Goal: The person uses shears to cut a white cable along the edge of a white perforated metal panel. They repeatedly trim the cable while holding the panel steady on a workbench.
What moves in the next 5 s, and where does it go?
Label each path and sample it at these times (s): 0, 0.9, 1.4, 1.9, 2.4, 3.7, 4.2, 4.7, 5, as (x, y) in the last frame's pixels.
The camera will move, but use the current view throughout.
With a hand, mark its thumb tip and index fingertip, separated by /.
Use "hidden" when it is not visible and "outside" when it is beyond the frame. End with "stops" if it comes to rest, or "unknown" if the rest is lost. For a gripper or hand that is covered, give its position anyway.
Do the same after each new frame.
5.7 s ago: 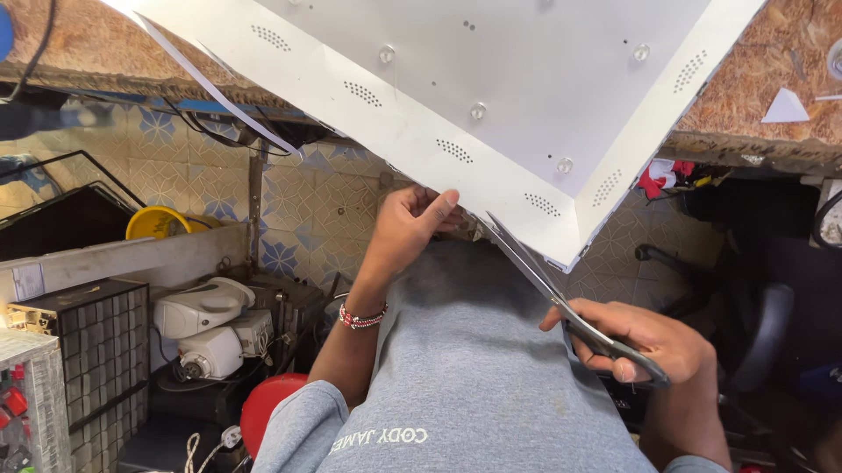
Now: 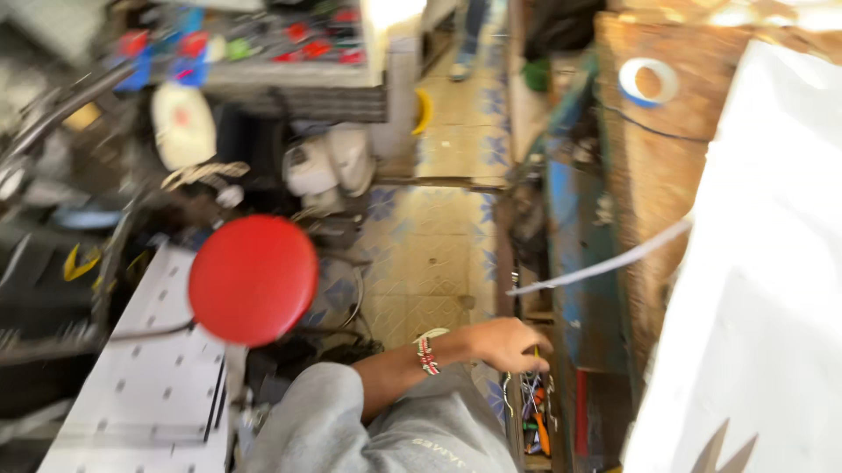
large scissors with black-grey handles: hidden hidden hidden (717, 367) (718, 324) (711, 315) (727, 309) (715, 316) (717, 315)
thin white strip: hidden hidden hidden (706, 271) (718, 267) (712, 264) (736, 261) (726, 257) (721, 257)
left hand: (550, 365)/(545, 354) (648, 301)/(643, 311) (718, 284)/(690, 282) (707, 268)/(686, 277) (708, 272)/(691, 289) (706, 276)/(694, 293) (733, 274)/(718, 293) (724, 273)/(710, 294) (716, 273)/(702, 293)

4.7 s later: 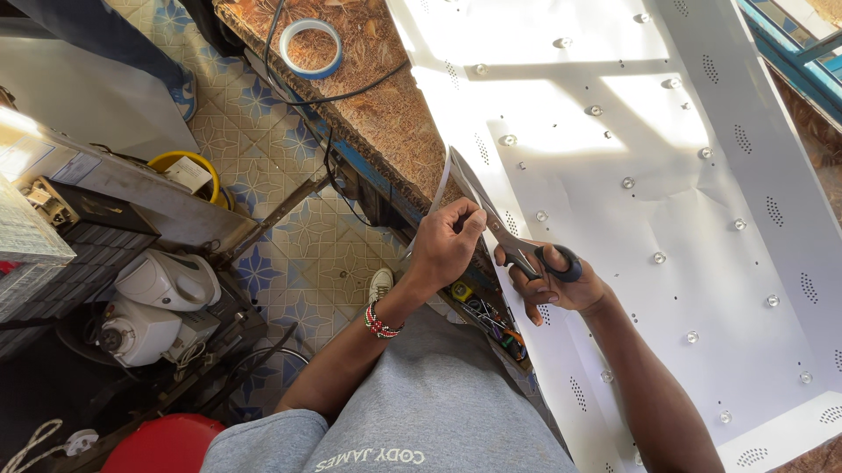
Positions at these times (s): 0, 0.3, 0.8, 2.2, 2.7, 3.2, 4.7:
large scissors with black-grey handles: (504, 235) (501, 241) (492, 229) (488, 219) (488, 223) (504, 249) (560, 414)
thin white strip: (468, 189) (466, 191) (465, 190) (465, 182) (463, 183) (452, 190) (454, 212)
left hand: (476, 207)/(484, 228) (473, 209)/(479, 230) (465, 214)/(472, 232) (471, 211)/(477, 235) (469, 211)/(475, 234) (450, 217)/(453, 238) (506, 278)/(477, 297)
right hand: (551, 249)/(498, 254) (544, 254)/(496, 258) (531, 235)/(510, 273) (533, 216)/(510, 266) (519, 232)/(482, 238) (549, 262)/(489, 269) (608, 464)/(531, 434)

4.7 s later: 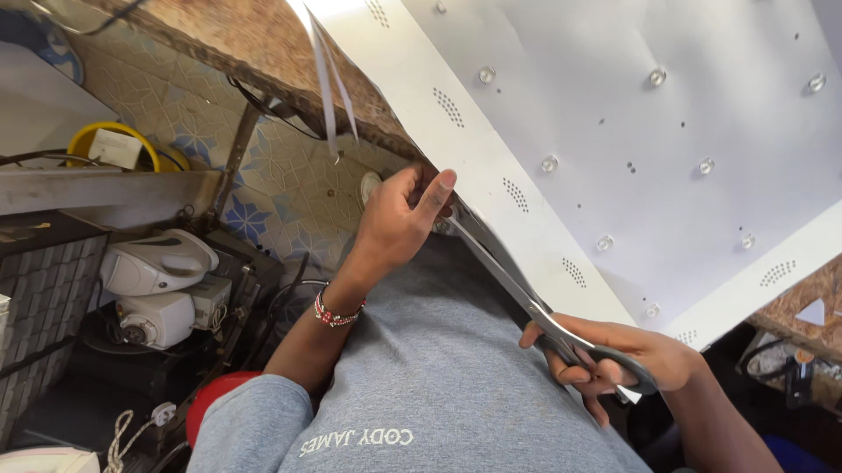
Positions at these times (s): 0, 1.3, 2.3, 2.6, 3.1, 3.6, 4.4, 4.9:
large scissors with black-grey handles: (545, 318) (539, 289) (541, 279) (539, 273) (538, 276) (532, 275) (531, 275) (560, 314)
left hand: (449, 177)/(425, 208) (480, 204)/(478, 201) (485, 199)/(487, 197) (484, 203)/(487, 196) (476, 205)/(479, 191) (423, 140)/(406, 171) (424, 126)/(401, 167) (459, 187)/(436, 211)
right hand: (601, 369)/(521, 339) (618, 310)/(531, 329) (625, 295)/(535, 319) (625, 297)/(541, 320) (616, 313)/(538, 316) (598, 323)/(524, 310) (592, 327)/(519, 311) (640, 362)/(546, 351)

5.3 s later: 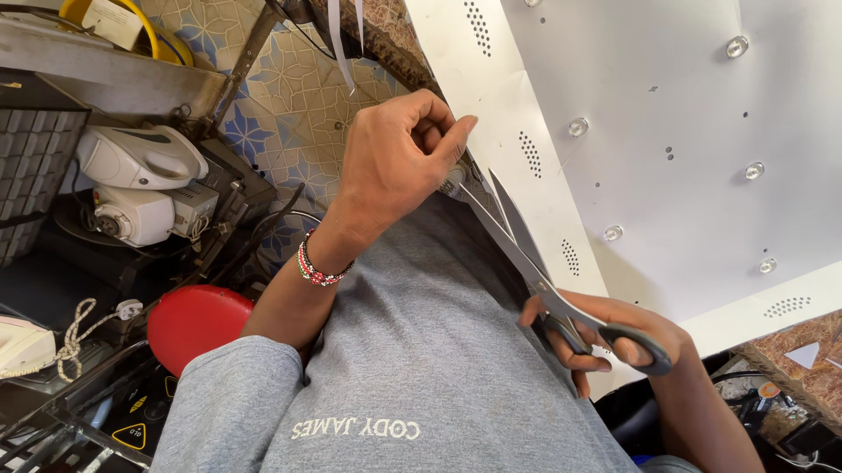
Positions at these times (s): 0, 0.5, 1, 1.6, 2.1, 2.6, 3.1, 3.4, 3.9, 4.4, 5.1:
large scissors with black-grey handles: (545, 290) (547, 240) (537, 235) (543, 260) (560, 268) (547, 230) (537, 231) (537, 231) (534, 231) (517, 229) (516, 219)
left hand: (473, 122)/(446, 145) (486, 99)/(468, 133) (471, 87)/(458, 141) (454, 92)/(450, 131) (490, 112)/(468, 141) (476, 95)/(466, 138) (456, 105)/(448, 143) (449, 49)/(424, 101) (430, 1)/(404, 53) outside/(398, 48) outside/(397, 50)
right hand: (626, 349)/(520, 326) (643, 295)/(520, 282) (621, 286)/(521, 275) (630, 312)/(521, 296) (651, 319)/(535, 307) (645, 269)/(531, 271) (618, 274)/(522, 264) (607, 287)/(518, 270) (601, 292)/(520, 275) (584, 288)/(504, 271) (567, 279)/(495, 249)

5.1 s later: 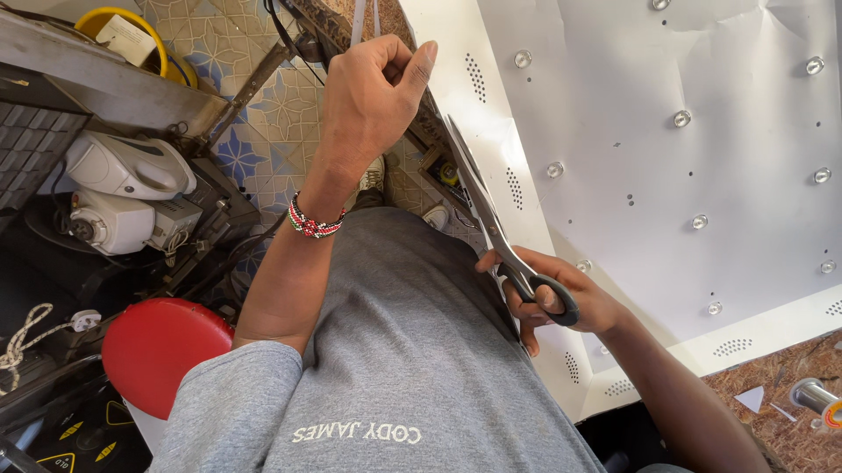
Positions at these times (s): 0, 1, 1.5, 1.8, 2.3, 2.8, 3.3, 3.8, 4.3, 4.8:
large scissors with black-grey handles: (500, 243) (499, 236) (484, 237) (500, 233) (494, 215) (493, 215) (496, 206) (493, 202) (491, 207) (474, 220)
thin white strip: hidden (458, 153) (458, 157) (474, 155) (468, 154) (469, 154) (467, 153) (462, 151) (447, 153) (413, 154)
left hand: (434, 47)/(408, 91) (462, 175)/(451, 199) (461, 168)/(448, 196) (478, 169)/(460, 196) (479, 166)/(465, 196) (474, 169)/(460, 197) (471, 169)/(457, 199) (468, 167)/(452, 199) (455, 177)/(437, 205) (415, 181)/(402, 213)
right hand: (542, 296)/(479, 271) (541, 284)/(478, 260) (542, 282)/(462, 261) (566, 281)/(474, 261) (553, 261)/(475, 248) (551, 266)/(479, 252) (558, 252)/(479, 246) (552, 251)/(477, 238) (534, 256)/(477, 235) (510, 275)/(458, 245)

